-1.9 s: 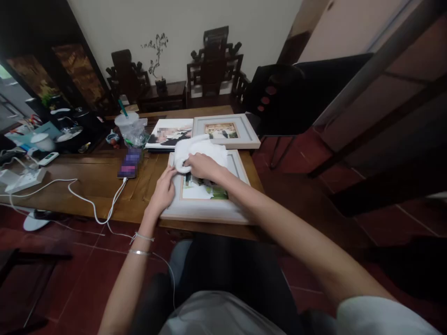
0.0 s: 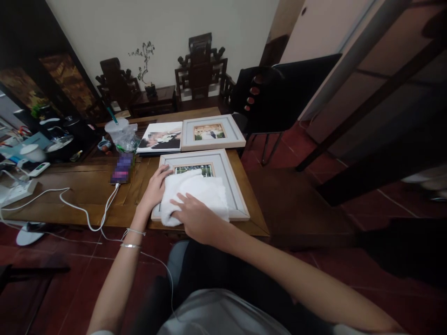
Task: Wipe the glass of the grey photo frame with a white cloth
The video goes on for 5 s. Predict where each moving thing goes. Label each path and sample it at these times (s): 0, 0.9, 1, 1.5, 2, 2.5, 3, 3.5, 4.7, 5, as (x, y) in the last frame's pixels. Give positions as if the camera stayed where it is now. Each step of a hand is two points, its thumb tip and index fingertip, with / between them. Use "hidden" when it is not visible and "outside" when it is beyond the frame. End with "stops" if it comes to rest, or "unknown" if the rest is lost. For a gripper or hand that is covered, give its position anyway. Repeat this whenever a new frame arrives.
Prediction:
white cloth: (193, 195) (243, 194) (249, 189) (227, 156) (218, 170) (224, 185) (215, 159) (218, 180) (234, 190) (224, 155)
right hand: (186, 221)/(174, 218) (238, 221)/(218, 218) (250, 212)/(228, 210) (222, 172)/(209, 171) (224, 188)/(200, 185) (224, 208)/(204, 204) (213, 176)/(198, 170) (220, 202)/(200, 195) (235, 214)/(211, 211) (221, 171)/(206, 166)

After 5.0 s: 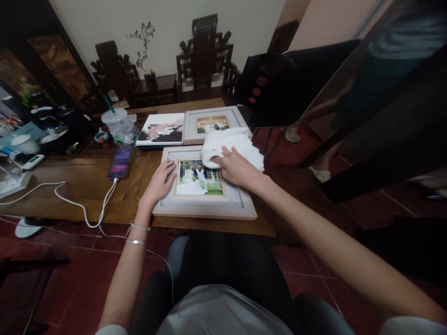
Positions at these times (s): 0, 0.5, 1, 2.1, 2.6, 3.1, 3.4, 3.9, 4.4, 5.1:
white cloth: (231, 150) (240, 190) (232, 183) (224, 152) (236, 198) (220, 155) (230, 193) (223, 148) (225, 194) (227, 184)
right hand: (227, 167)/(210, 161) (234, 220)/(213, 214) (228, 205)/(209, 204) (221, 170)/(202, 162) (238, 229)/(209, 223) (220, 173)/(201, 167) (230, 221)/(205, 214) (221, 167)/(203, 161) (233, 222)/(204, 213) (226, 209)/(203, 204)

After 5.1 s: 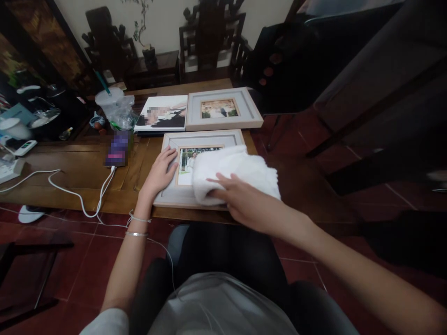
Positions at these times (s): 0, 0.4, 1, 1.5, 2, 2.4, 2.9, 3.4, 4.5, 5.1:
white cloth: (234, 174) (235, 146) (228, 181) (231, 137) (199, 177) (248, 173) (227, 177) (232, 142) (242, 161) (239, 153)
left hand: (177, 163)/(181, 153) (179, 162)/(182, 154) (179, 161)/(183, 152) (178, 160)/(182, 151) (172, 152)/(179, 149) (176, 156)/(181, 152) (176, 158)/(181, 153) stops
right hand: (232, 201)/(206, 195) (232, 166)/(210, 158) (234, 208)/(204, 204) (221, 159)/(204, 153) (194, 202)/(174, 199) (248, 198)/(227, 203) (223, 201)/(201, 199) (227, 162)/(207, 160) (245, 182)/(223, 187) (238, 178)/(216, 177)

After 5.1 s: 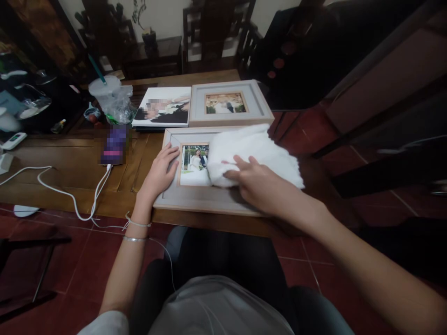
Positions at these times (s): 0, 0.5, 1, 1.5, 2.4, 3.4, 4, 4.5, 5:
white cloth: (251, 156) (249, 140) (256, 185) (247, 130) (249, 140) (246, 140) (243, 145) (245, 162) (244, 149)
right hand: (248, 185)/(222, 182) (242, 164)/(219, 153) (258, 216)/(223, 207) (236, 152)/(218, 144) (240, 163)/(219, 152) (238, 163)/(215, 153) (237, 168)/(215, 160) (243, 193)/(214, 182) (238, 175)/(213, 166)

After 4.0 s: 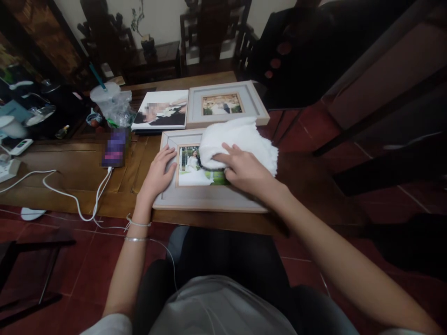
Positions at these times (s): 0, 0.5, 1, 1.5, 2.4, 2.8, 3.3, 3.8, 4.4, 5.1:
white cloth: (237, 145) (238, 161) (237, 149) (235, 147) (232, 147) (232, 165) (232, 155) (232, 153) (234, 157) (237, 181)
right hand: (232, 167)/(211, 160) (237, 191)/(210, 182) (232, 174)/(209, 166) (231, 171)/(208, 163) (228, 170)/(206, 164) (233, 188)/(205, 184) (230, 180)/(203, 174) (234, 176)/(207, 171) (232, 185)/(206, 177) (240, 210)/(211, 206)

